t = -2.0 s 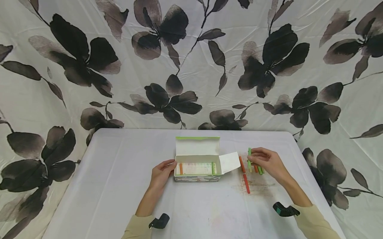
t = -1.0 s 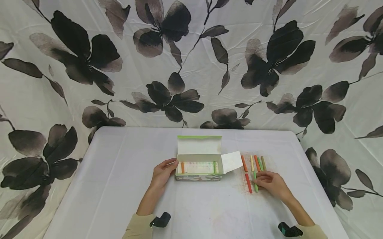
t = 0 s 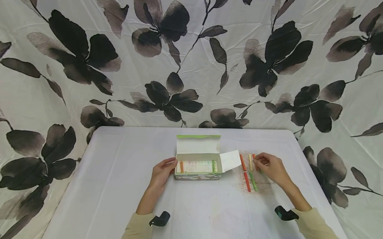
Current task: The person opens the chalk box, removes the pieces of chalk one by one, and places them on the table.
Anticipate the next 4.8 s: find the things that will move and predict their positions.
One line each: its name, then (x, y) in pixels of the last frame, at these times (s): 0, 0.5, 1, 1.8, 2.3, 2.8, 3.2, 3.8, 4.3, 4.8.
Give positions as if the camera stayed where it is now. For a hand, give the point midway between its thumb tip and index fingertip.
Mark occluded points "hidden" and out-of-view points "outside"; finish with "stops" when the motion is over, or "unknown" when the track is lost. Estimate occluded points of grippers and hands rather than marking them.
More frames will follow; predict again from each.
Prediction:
right hand: (248, 159) (241, 150) (225, 146) (199, 152) (185, 158) (177, 164) (176, 165) (177, 167) (178, 166) (177, 163)

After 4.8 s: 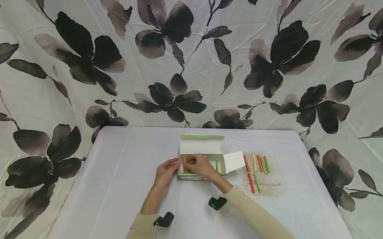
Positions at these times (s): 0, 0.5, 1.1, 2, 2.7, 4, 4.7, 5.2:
orange chalk stick: (185, 165) (190, 161) (204, 153) (232, 150) (253, 160) (262, 184) stops
right hand: (180, 164) (184, 159) (197, 150) (225, 148) (246, 156) (253, 178) (251, 159) (241, 150)

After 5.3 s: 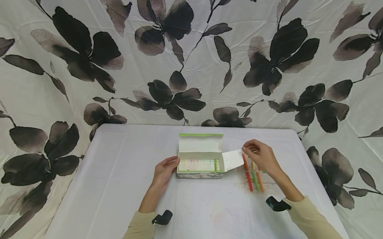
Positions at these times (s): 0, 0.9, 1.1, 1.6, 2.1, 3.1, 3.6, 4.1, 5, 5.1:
olive chalk stick: hidden hidden hidden hidden hidden (195, 168) (199, 162) (209, 156) (234, 156) (237, 157)
right hand: (237, 147) (202, 154) (197, 157) (185, 164) (182, 168) (183, 165) (188, 157) (199, 150) (227, 147) (230, 148)

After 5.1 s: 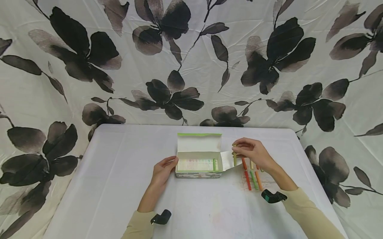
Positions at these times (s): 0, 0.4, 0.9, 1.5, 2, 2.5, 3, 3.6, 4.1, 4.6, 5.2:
olive chalk stick: (235, 156) (244, 159) (255, 166) (264, 176) (264, 181) stops
right hand: (228, 147) (237, 150) (248, 157) (256, 167) (253, 170) (255, 163) (251, 154) (238, 148) (219, 151) (206, 161) (205, 172)

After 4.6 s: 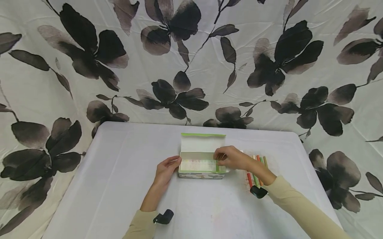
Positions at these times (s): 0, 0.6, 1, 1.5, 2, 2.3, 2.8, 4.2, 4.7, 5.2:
lime green chalk stick: (217, 166) (217, 166) (214, 174) hidden hidden hidden (209, 171) (226, 157) (242, 156) (258, 161)
right hand: (210, 161) (208, 171) (208, 172) (211, 172) (209, 172) (209, 172) (207, 172) (217, 155) (234, 153) (251, 157)

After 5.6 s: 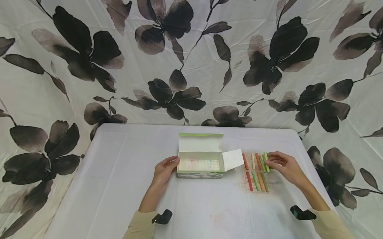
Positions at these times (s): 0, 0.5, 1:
lime green chalk stick: (266, 162) (272, 176) (271, 180)
right hand: (260, 159) (264, 172) (262, 177)

